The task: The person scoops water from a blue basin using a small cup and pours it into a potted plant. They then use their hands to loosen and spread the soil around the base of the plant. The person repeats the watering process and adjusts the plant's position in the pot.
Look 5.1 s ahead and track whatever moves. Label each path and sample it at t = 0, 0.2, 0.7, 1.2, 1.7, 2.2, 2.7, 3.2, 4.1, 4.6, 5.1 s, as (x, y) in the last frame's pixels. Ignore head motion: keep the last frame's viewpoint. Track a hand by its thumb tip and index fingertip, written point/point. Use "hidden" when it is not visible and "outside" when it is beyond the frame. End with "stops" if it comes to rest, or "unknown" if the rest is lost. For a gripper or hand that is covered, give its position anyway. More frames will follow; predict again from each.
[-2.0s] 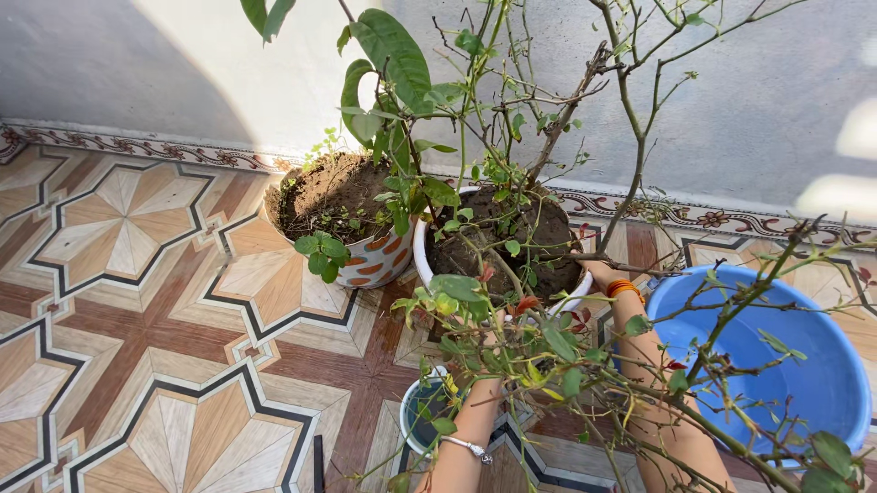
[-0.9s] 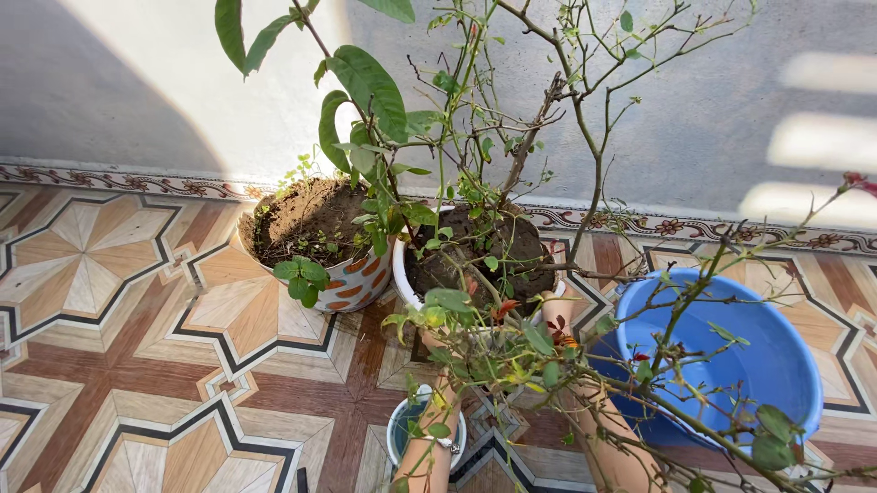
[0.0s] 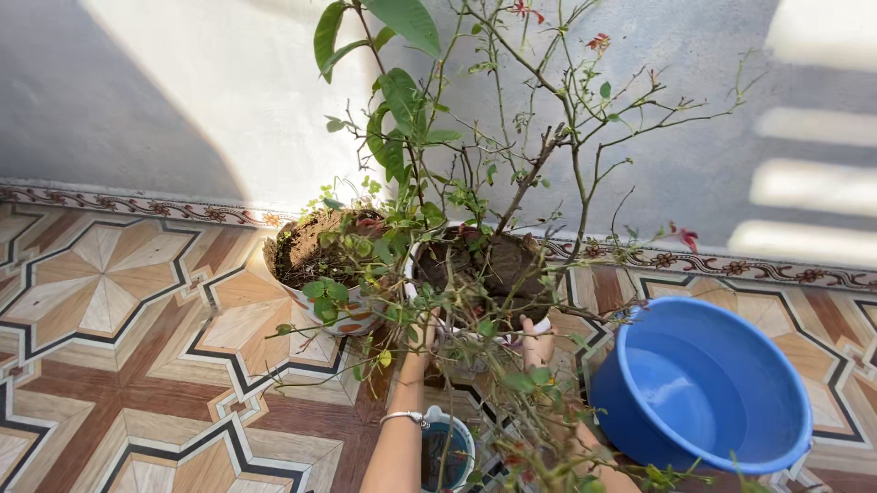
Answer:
small blue mug with white rim: (441, 453) (441, 453) (441, 453) (441, 453) (449, 430) (414, 459) (431, 433) (485, 422) (532, 378) (531, 376) (569, 390)
left hand: (441, 295)/(445, 303) (436, 318)/(435, 308) (476, 319)/(464, 311) (486, 332)/(474, 324) (426, 363)/(411, 360) (443, 392)/(414, 371) (417, 425)/(404, 424) (456, 410)/(451, 400) (503, 392)/(487, 375) (502, 388)/(487, 377) (526, 388)/(511, 377)
right hand: (527, 309)/(549, 313) (544, 293)/(556, 291) (553, 323)/(573, 310) (525, 340)/(531, 323) (457, 401)/(456, 384) (453, 411)/(449, 393) (428, 429)/(429, 423) (459, 427)/(463, 422) (504, 385)/(504, 379) (498, 384)/(497, 372) (538, 379)/(532, 368)

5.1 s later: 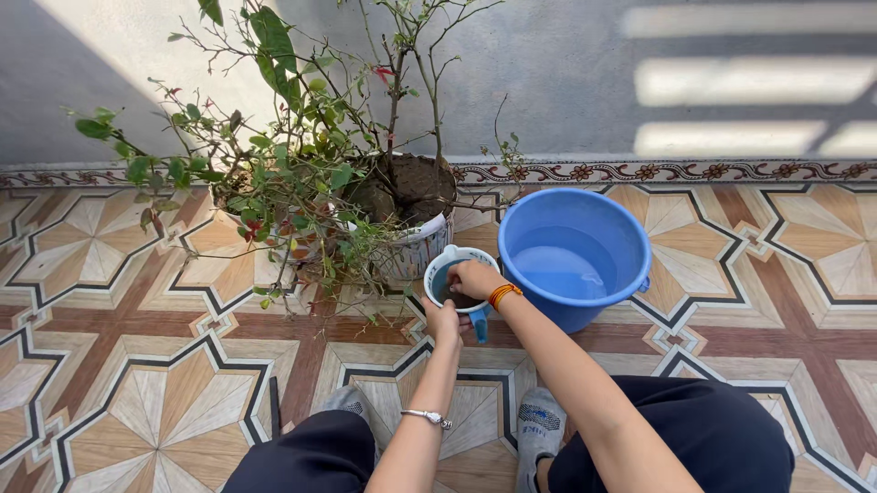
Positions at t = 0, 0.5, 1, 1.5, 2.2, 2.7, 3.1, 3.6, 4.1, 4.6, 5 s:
small blue mug with white rim: (460, 282) (467, 289) (445, 285) (440, 301) (448, 333) (448, 326) (458, 324) stops
blue plastic bucket: (573, 253) (573, 253) (573, 253) (573, 253) (573, 253) (573, 253) (557, 257) (557, 238) (535, 198) stops
left hand: (450, 300)/(439, 295) (461, 308)/(449, 304) (446, 306)/(432, 307) (443, 319)/(426, 321) (448, 354)/(424, 352) (473, 328)/(440, 334) (501, 297)/(489, 296) (496, 282)/(484, 280) (477, 233)/(464, 232) (511, 245)/(501, 236) (506, 275)/(506, 239)
right hand: (456, 290)/(452, 284) (465, 300)/(461, 291) (444, 305)/(441, 299) (441, 320)/(436, 315) (447, 320)/(446, 324) (448, 321)/(443, 319) (528, 281)/(520, 263) (561, 315)/(545, 301) (527, 261)/(524, 254) (521, 253)/(512, 241) (519, 258)/(513, 234)

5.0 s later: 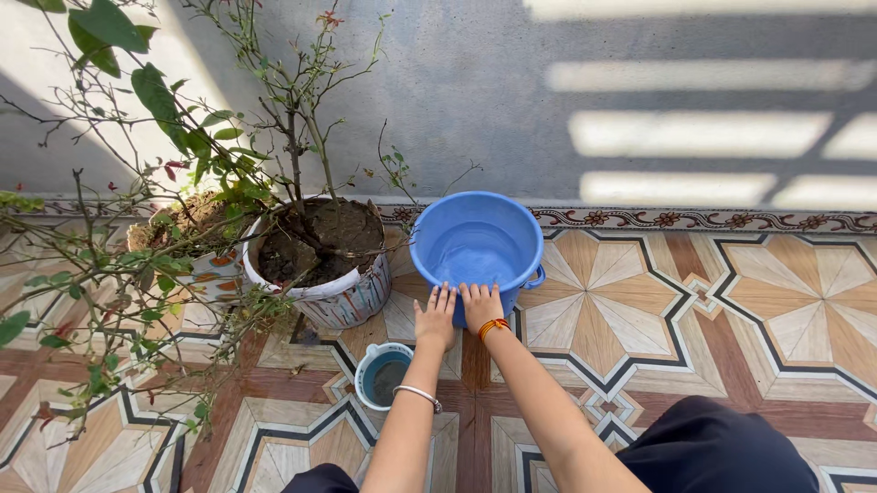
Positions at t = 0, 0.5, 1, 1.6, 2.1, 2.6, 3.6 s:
left hand: (449, 325)/(452, 286) (458, 302)/(457, 292) (460, 312)/(457, 302) (463, 325)/(455, 291) (436, 388)/(403, 366) (388, 392)/(359, 424) (394, 405)/(362, 407)
right hand: (467, 305)/(462, 279) (471, 315)/(466, 294) (488, 326)/(474, 311) (466, 309)/(464, 297) (454, 297)/(455, 285) (423, 340)/(413, 300) (401, 400)/(395, 385)

